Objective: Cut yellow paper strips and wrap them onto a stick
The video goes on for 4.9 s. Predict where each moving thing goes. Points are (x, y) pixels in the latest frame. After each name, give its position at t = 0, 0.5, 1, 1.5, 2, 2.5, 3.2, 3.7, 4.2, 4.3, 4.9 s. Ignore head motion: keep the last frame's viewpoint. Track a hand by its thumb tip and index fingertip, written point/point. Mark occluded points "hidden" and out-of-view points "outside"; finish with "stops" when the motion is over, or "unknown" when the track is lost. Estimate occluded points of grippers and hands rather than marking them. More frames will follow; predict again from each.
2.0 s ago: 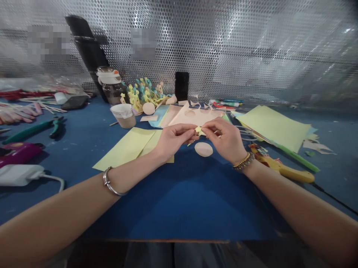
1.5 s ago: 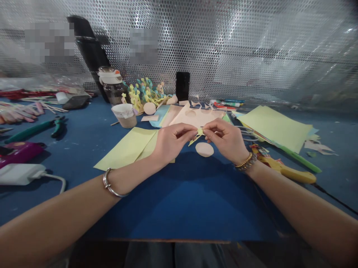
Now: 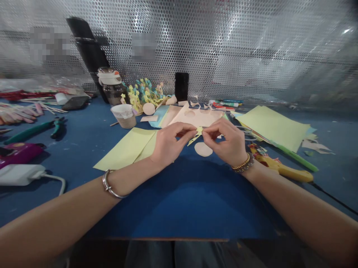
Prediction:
right hand: (206, 133)/(205, 137) (206, 132)/(202, 134) (204, 133)/(200, 134) (205, 134)/(200, 136) (204, 134)/(201, 136) (208, 130)/(204, 132) (205, 133)/(199, 129) (205, 134)/(199, 133) stops

